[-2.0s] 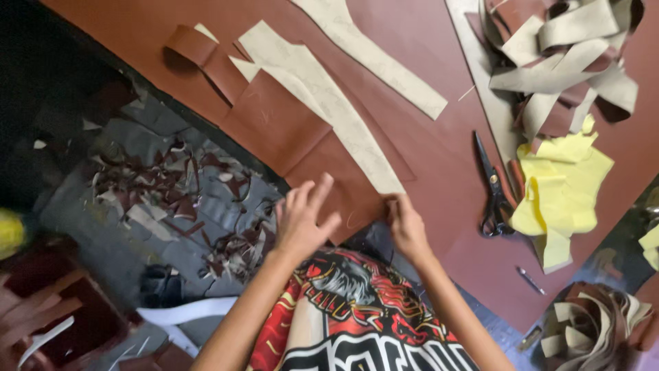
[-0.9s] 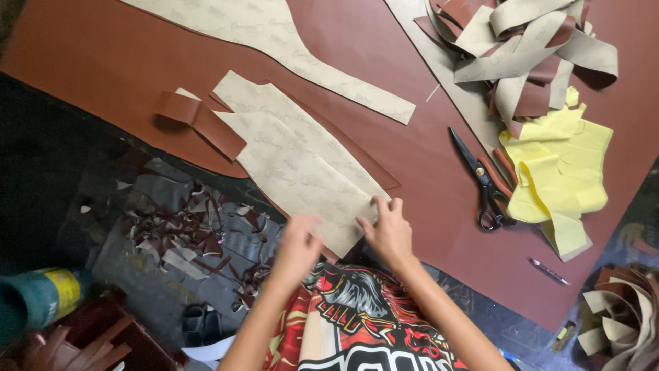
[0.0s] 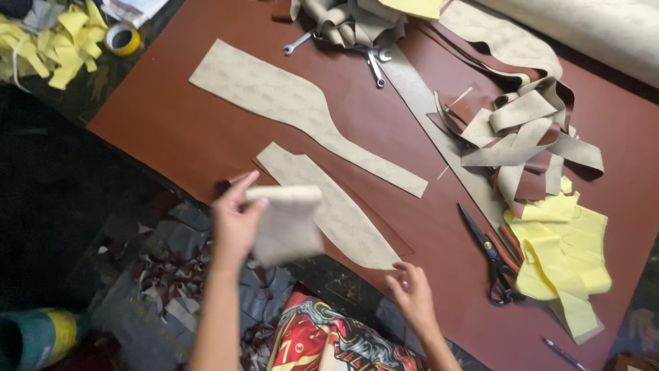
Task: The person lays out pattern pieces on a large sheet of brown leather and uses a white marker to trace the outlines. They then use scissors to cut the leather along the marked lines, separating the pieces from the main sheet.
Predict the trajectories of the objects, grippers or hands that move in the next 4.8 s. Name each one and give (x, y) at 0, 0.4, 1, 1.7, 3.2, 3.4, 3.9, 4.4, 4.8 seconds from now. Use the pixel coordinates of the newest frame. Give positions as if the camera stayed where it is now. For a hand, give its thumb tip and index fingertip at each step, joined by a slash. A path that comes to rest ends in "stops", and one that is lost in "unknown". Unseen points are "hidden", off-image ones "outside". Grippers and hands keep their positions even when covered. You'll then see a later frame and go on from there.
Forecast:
long curved leather piece, beige backing: (283, 218) (235, 169) (190, 108) (229, 131) (232, 136) stops
long curved brown leather piece with white marks: hidden hidden (266, 143) (251, 173) (260, 182) stops
long curved leather piece, beige backing: (293, 103) (293, 103) (293, 103) (293, 103) (296, 15) (293, 11) (290, 35) (287, 19) (292, 20)
left hand: (266, 202)/(251, 170) (185, 156)/(198, 108) (123, 39)/(165, 36) (222, 60)/(227, 54) (256, 7)/(267, 9) (249, 12)/(259, 12) (230, 46)/(239, 37) (238, 65)/(242, 46) (194, 71)/(198, 55)
right hand: (387, 277)/(396, 263) (336, 183)/(350, 156) (268, 170)/(275, 170) (346, 159)/(353, 148) (397, 68)/(400, 68) (395, 68)/(399, 67) (362, 124)/(369, 106) (423, 142)/(428, 127) (329, 177)/(344, 162)

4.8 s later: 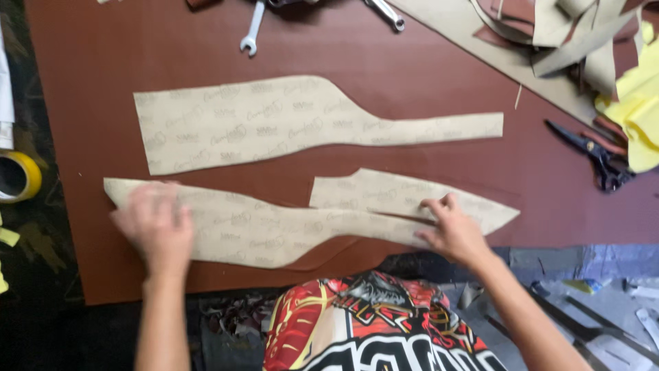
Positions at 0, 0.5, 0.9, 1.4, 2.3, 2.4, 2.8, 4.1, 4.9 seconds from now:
long curved leather piece, beige backing: (273, 232) (282, 237) (294, 240) (301, 274) (304, 251) (291, 243) (298, 212) (288, 233) (293, 226)
long curved brown leather piece with white marks: (324, 253) (324, 253) (324, 253) (324, 253) (324, 253) (324, 253) (324, 253) (322, 207) (324, 198)
left hand: (188, 207)/(175, 186) (177, 244)/(165, 219) (172, 288)/(174, 266) (151, 285)/(154, 291) (145, 288)/(148, 271) (135, 266)/(130, 257) (165, 199)/(157, 198) (155, 207)/(143, 199) (164, 209)/(153, 197)
right hand: (422, 229)/(428, 204) (447, 238)/(446, 227) (450, 235)/(447, 225) (485, 254)/(481, 252) (489, 245)/(486, 238) (487, 239)/(485, 235) (480, 223)/(488, 219) (453, 235)/(458, 236) (463, 239)/(463, 230)

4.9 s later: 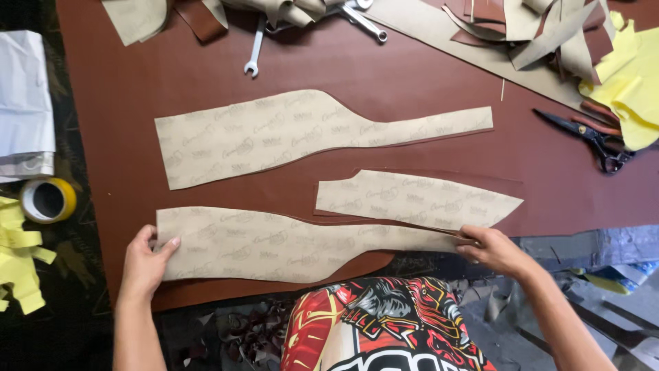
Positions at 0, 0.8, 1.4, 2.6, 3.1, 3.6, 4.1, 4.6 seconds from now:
long curved leather piece, beige backing: (293, 249) (286, 116) (281, 131) (233, 127) stops
long curved brown leather piece with white marks: (319, 221) (268, 145) (259, 163) (258, 143) stops
long curved leather piece, beige backing: (304, 124) (304, 124) (244, 181) hidden (200, 199) stops
long curved brown leather piece: (329, 151) (315, 161) (304, 168) hidden hidden hidden hidden hidden
long brown leather piece with narrow tail: hidden outside outside outside outside (227, 98) (449, 207) (522, 200)
long brown leather piece with pale streak: hidden hidden hidden hidden outside (125, 138) (322, 257) (557, 152)
left hand: (177, 241)/(167, 231) (152, 152)/(160, 145) (178, 170)/(156, 166) outside outside outside (405, 234)/(418, 186) (465, 176)/(470, 157)
right hand: (460, 250)/(459, 242) (471, 131)/(463, 118) (413, 144)/(414, 127) (436, 127)/(448, 120) (445, 123)/(456, 116) (412, 132)/(427, 36) (572, 192)/(548, 168) outside/(647, 179)

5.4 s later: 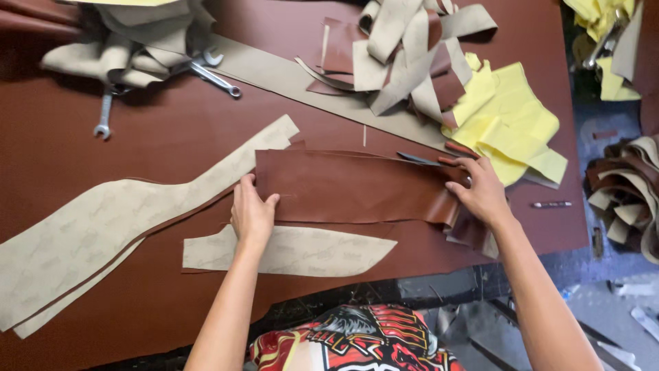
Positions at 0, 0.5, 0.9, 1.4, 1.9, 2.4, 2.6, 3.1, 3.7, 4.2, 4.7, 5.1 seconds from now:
short pointed leather piece, beige backing: (293, 251) (293, 251) (293, 251) (293, 251) (293, 251) (293, 251) (293, 251) (272, 239) (302, 229) (311, 239) stops
short pointed brown leather piece: hidden hidden hidden hidden hidden hidden hidden (248, 225) (180, 233) (144, 247) stops
long brown leather piece with narrow tail: (355, 189) (331, 202) (344, 212) (320, 281) (255, 265) (245, 275) (238, 270) (234, 269) (218, 277) (218, 277) (214, 282) (192, 293)
long brown leather piece with pale streak: (350, 154) (339, 164) (323, 179) stops
left hand: (275, 194)/(252, 179) (239, 204)/(225, 185) (251, 224)/(231, 211) (205, 304)/(201, 297) (132, 315)/(121, 310) (112, 318)/(100, 314) (110, 311)/(92, 307) (120, 301)/(96, 289) (72, 319)/(53, 307) (91, 307)/(71, 299) (83, 314)/(87, 292) (18, 347)/(29, 310)
right hand: (451, 184)/(459, 160) (446, 234)/(453, 218) (448, 242)/(452, 235) (440, 299)/(440, 294) (403, 278)/(409, 279) (406, 282)/(406, 274) (393, 263)/(396, 253) (332, 236)/(337, 220) (346, 227)/(357, 192) (294, 267)/(295, 253) (287, 284)/(292, 276) (279, 269)/(287, 258)

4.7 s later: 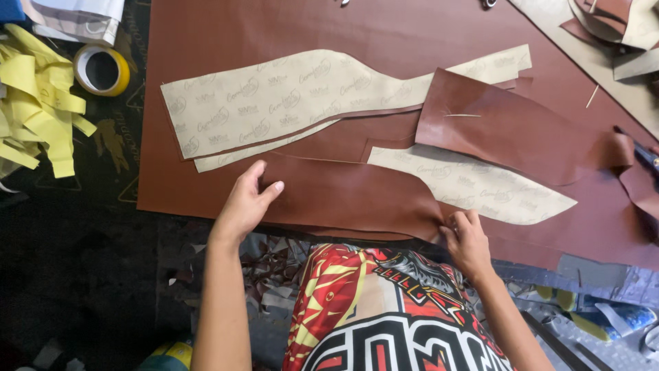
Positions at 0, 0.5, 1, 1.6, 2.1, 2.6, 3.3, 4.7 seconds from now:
long brown leather piece with narrow tail: (366, 200) (377, 203) (353, 121) (363, 127) (371, 142) (376, 173) (399, 169) (350, 123)
thin white marker: hidden hidden hidden hidden (409, 223) (436, 246) hidden hidden
left hand: (283, 184)/(275, 165) (272, 192)/(266, 161) (313, 246)/(306, 233) (349, 194)/(342, 165) (369, 208)/(366, 198) (365, 210)/(372, 190) (380, 149)/(366, 103) (356, 215)/(360, 169)
right hand: (443, 228)/(450, 223) (487, 213)/(495, 205) (403, 90)/(404, 84) (390, 225)/(396, 201) (395, 222)/(386, 208) (416, 256)/(399, 237) (411, 251)/(395, 229) (377, 225)/(366, 193)

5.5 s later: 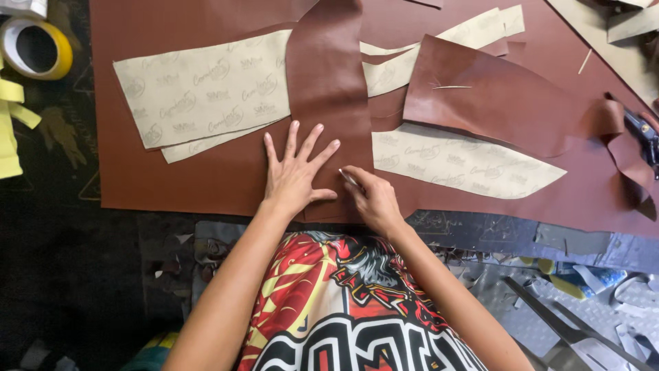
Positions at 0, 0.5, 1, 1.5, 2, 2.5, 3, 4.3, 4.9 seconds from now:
long brown leather piece with narrow tail: (329, 93) (329, 93) (329, 93) (329, 93) (329, 93) (323, 89) (288, 110) (340, 183) (359, 193)
thin white marker: (348, 178) (345, 154) (343, 160) (345, 176) (421, 184) (451, 162) hidden hidden hidden
left hand: (334, 199)/(337, 142) (332, 202)/(336, 139) (332, 200)/(336, 138) (333, 199)/(337, 137) (325, 187)/(290, 151) (281, 182)/(254, 139) (219, 185)/(198, 142) (204, 167)/(194, 143) (215, 177)/(204, 146)
right hand: (348, 183)/(347, 168) (349, 163)/(346, 149) (347, 171)/(344, 157) (350, 187)/(345, 177) (414, 203)/(409, 187) (448, 164)/(441, 152) (430, 66)/(431, 13) (458, 234)/(447, 213) (553, 232)/(551, 200)

